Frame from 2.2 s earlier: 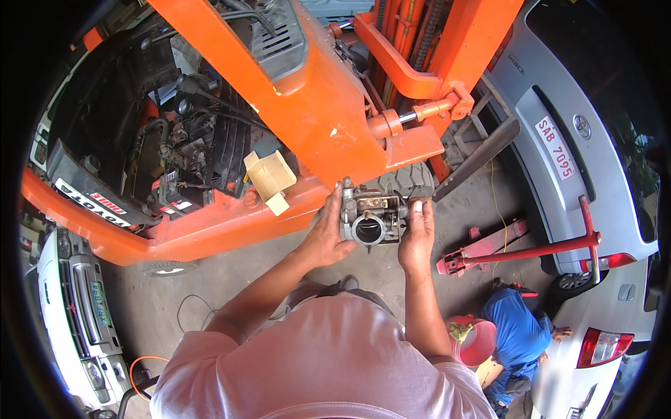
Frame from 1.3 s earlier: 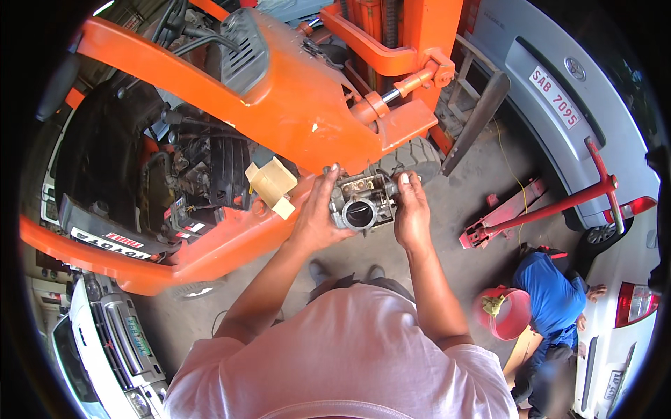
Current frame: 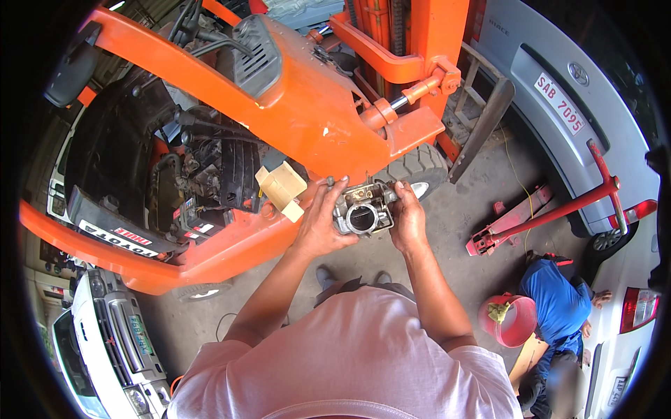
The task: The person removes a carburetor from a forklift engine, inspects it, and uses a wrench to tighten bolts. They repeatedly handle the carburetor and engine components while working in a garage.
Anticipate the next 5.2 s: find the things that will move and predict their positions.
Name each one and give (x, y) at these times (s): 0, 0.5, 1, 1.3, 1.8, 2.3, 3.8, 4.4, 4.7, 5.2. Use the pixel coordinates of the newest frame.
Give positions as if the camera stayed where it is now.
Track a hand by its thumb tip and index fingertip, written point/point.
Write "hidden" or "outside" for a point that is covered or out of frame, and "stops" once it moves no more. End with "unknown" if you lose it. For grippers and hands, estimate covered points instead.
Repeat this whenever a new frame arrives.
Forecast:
grey metal carburetor: (364, 206) (366, 211) (362, 210) (349, 198) (328, 193) (331, 194) (337, 196) (338, 198) (342, 200) (346, 193)
left hand: (354, 236)/(344, 177) (357, 235)/(349, 186) (355, 236)/(347, 190) (355, 224)/(330, 182) (308, 189)/(327, 181) (310, 187)/(335, 187) (312, 191)/(341, 193) (313, 190)/(344, 196) (319, 188)/(345, 197) (330, 187)/(330, 195)
right hand: (399, 184)/(390, 187) (403, 188)/(395, 190) (399, 188)/(391, 189) (392, 169)/(376, 174) (369, 208)/(368, 204) (355, 208)/(357, 205) (350, 230)/(340, 204) (359, 199)/(362, 214) (363, 200)/(362, 214) (371, 201)/(371, 219)

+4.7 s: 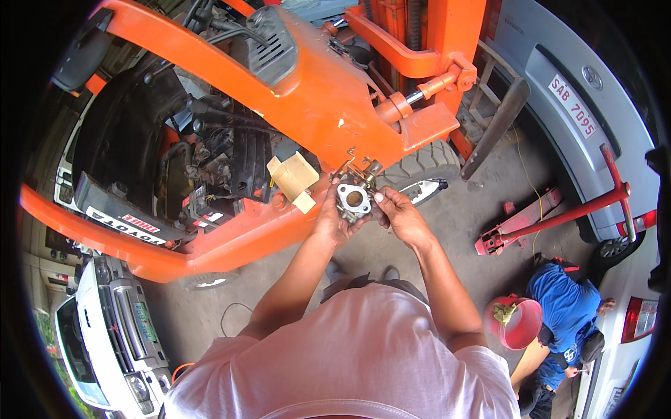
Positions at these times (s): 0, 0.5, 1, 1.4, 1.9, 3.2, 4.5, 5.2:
grey metal carburetor: (355, 192) (360, 185) (361, 186) (361, 184) stops
left hand: (333, 179)/(359, 189) (344, 178)/(343, 186) (342, 176)/(344, 183) (345, 176)/(343, 181) (350, 175)/(347, 181) (351, 174)/(351, 181) (358, 177)/(351, 178) (356, 175)/(345, 170)
right hand: (377, 193)/(376, 207) (386, 194)/(385, 212) (386, 195)/(383, 211) (387, 196)/(385, 211) (388, 199)/(387, 209) (388, 202)/(386, 210) (390, 204)/(396, 222) (386, 205)/(385, 216)

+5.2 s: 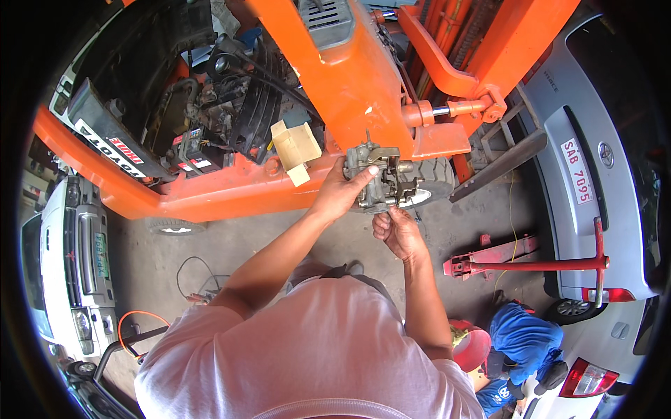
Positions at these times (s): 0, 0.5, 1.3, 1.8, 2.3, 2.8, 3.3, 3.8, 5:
grey metal carburetor: (380, 177) (379, 176) (370, 174) (367, 174) (368, 175) (363, 175) (357, 175) (362, 173) (372, 173)
small metal bolt: hidden hidden (386, 197) (383, 198) (382, 198) (377, 198) (372, 200) (380, 201) (388, 204)
left hand: (375, 166)/(361, 158) (372, 164)/(361, 163) (358, 159)/(355, 163) (354, 161)/(353, 168) (356, 161)/(353, 167) (351, 160)/(352, 168) (343, 160)/(345, 167) (355, 161)/(345, 162) (371, 166)/(353, 164)
right hand: (391, 204)/(386, 214) (394, 204)/(384, 212) (389, 198)/(382, 209) (385, 199)/(380, 208) (385, 199)/(380, 207) (382, 198)/(377, 207) (379, 196)/(373, 206) (385, 198)/(377, 205) (389, 200)/(383, 207)

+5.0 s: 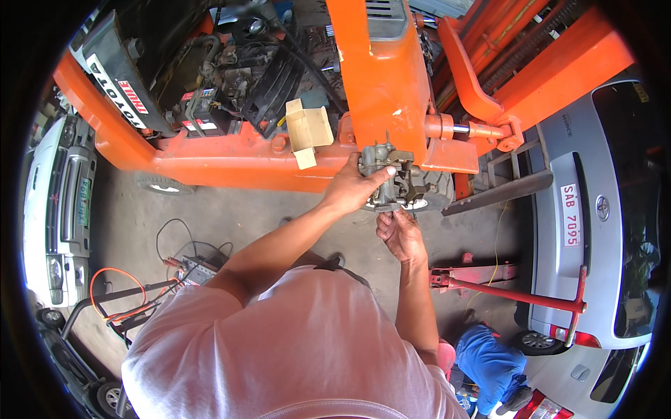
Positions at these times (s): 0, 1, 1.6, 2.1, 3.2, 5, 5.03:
grey metal carburetor: (388, 176) (381, 172) (324, 163) (272, 142) (182, 171) (287, 148) (289, 148)
left hand: (391, 169)/(370, 161) (371, 154)/(369, 165) (306, 151)/(352, 163) (262, 146)/(302, 136) (169, 173)/(191, 163) (257, 145)/(285, 154) (259, 147)/(284, 155)
right hand: (399, 206)/(391, 211) (398, 212)/(395, 211) (399, 219)/(397, 217) (396, 210)/(393, 209) (303, 145)/(304, 144) (339, 121)/(308, 118) (340, 122)/(309, 120)

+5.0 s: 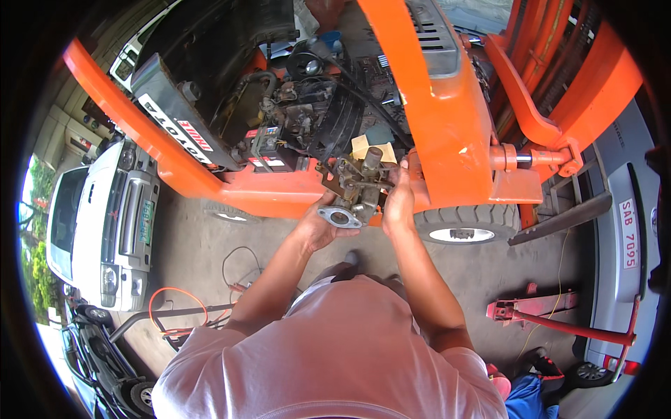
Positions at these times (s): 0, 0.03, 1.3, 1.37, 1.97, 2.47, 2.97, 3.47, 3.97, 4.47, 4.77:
grey metal carburetor: (358, 189) (360, 188) (307, 125) (308, 124) (296, 117) (300, 120) (312, 121) (324, 123) (329, 136) (331, 120) (337, 140)
left hand: (328, 185)/(356, 193) (331, 187)/(355, 194) (262, 121)/(314, 117) (264, 120)/(315, 115) (269, 110)/(307, 103) (274, 115)/(309, 111) (280, 112)/(311, 114) (292, 111)/(322, 111) (310, 127)/(328, 128) (320, 121)/(327, 120) (317, 123)/(340, 134)
right hand: (408, 162)/(377, 158) (409, 163)/(378, 160) (337, 130)/(338, 115) (337, 130)/(339, 115) (319, 124)/(323, 104) (323, 121)/(320, 109) (359, 132)/(361, 127) (399, 175)/(405, 173) (346, 123)/(348, 130) (339, 111)/(339, 119) (344, 131)/(352, 132)

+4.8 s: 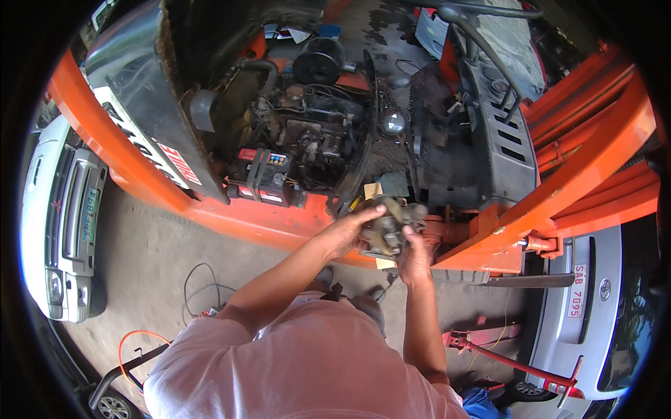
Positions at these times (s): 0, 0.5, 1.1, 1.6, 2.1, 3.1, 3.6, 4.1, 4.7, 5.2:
grey metal carburetor: (389, 226) (358, 229) (308, 252) (305, 232) (304, 221) stops
left hand: (379, 207)/(385, 211) (330, 206)/(350, 198) (291, 247)/(301, 237) (299, 232)/(307, 235) (298, 224)/(301, 227) (285, 224)/(289, 230) (288, 215)/(294, 221) (277, 225)/(279, 232) (277, 143)/(273, 143) (279, 143)/(271, 144)
right hand: (407, 226)/(400, 213) (420, 213)/(399, 206) (368, 256)/(364, 248) (315, 233)/(315, 233) (312, 226)/(314, 225) (300, 234)/(312, 230) (305, 231)/(313, 228) (310, 231)/(316, 228) (388, 255)/(390, 252) (432, 168)/(435, 166)

